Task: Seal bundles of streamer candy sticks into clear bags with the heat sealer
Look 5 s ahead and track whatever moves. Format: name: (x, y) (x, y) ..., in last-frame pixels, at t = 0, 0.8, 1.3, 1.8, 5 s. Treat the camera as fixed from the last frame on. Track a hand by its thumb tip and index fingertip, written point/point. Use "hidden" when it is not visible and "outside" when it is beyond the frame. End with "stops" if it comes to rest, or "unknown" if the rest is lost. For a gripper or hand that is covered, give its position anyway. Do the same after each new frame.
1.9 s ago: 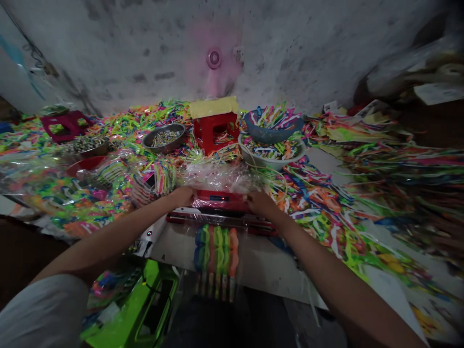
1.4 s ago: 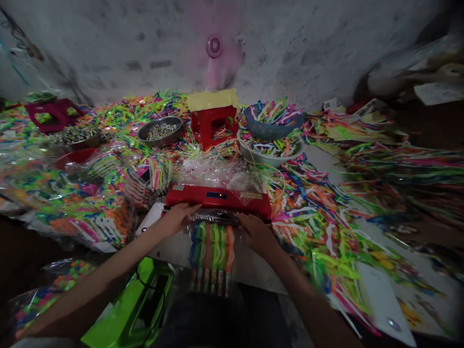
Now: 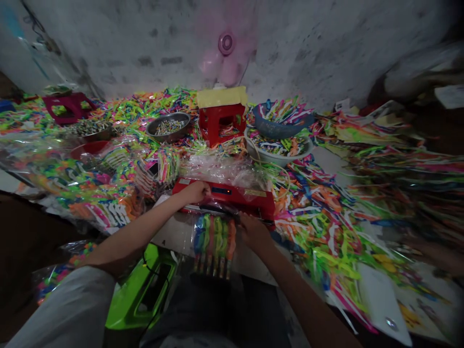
clear bag of blue, green and orange sticks: (215, 243) (215, 242) (215, 242) (211, 253) (43, 265)
left hand: (202, 195)/(210, 197) (219, 174)/(220, 173) (196, 157)/(195, 151) (187, 236)/(190, 241) unknown
right hand: (243, 226)/(237, 215) (241, 221)/(235, 215) (252, 187)/(253, 190) (232, 241)/(236, 243) unknown

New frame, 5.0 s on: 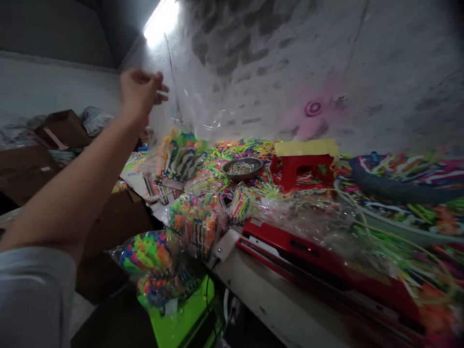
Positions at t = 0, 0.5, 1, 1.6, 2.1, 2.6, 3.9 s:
clear bag of green, white and orange sticks: (179, 158) hidden outside outside outside outside outside
left hand: (158, 73)/(160, 88) (324, 272)/(294, 277) outside (248, 299)/(255, 303) (254, 304)/(255, 305) (296, 285)/(308, 282) (277, 260)/(283, 267)

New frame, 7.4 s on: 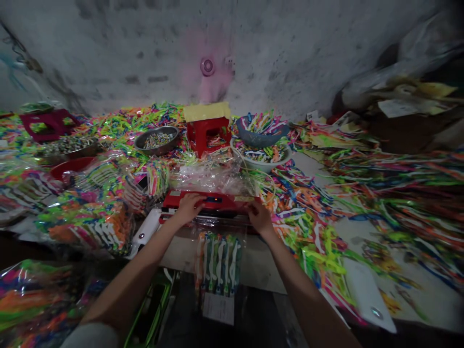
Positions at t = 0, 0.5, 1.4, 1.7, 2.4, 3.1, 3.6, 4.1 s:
left hand: (203, 207)/(205, 201) (191, 210)/(191, 208) (196, 205)/(197, 206) (196, 225)/(201, 220) (200, 208)/(204, 209) (204, 202)/(209, 204) unknown
right hand: (245, 207)/(245, 209) (245, 207)/(246, 211) (238, 208)/(233, 207) (235, 226)/(227, 218) (236, 233)/(226, 223) (231, 232)/(226, 222) (246, 200)/(250, 188) (237, 254)/(235, 251)

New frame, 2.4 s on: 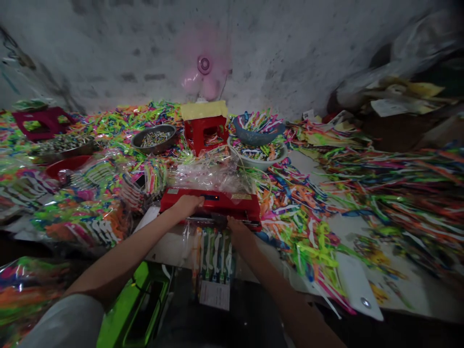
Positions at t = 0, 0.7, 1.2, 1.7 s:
right hand: (233, 229)/(224, 219) (228, 228)/(223, 219) (243, 197)/(247, 184) (234, 249)/(232, 247)

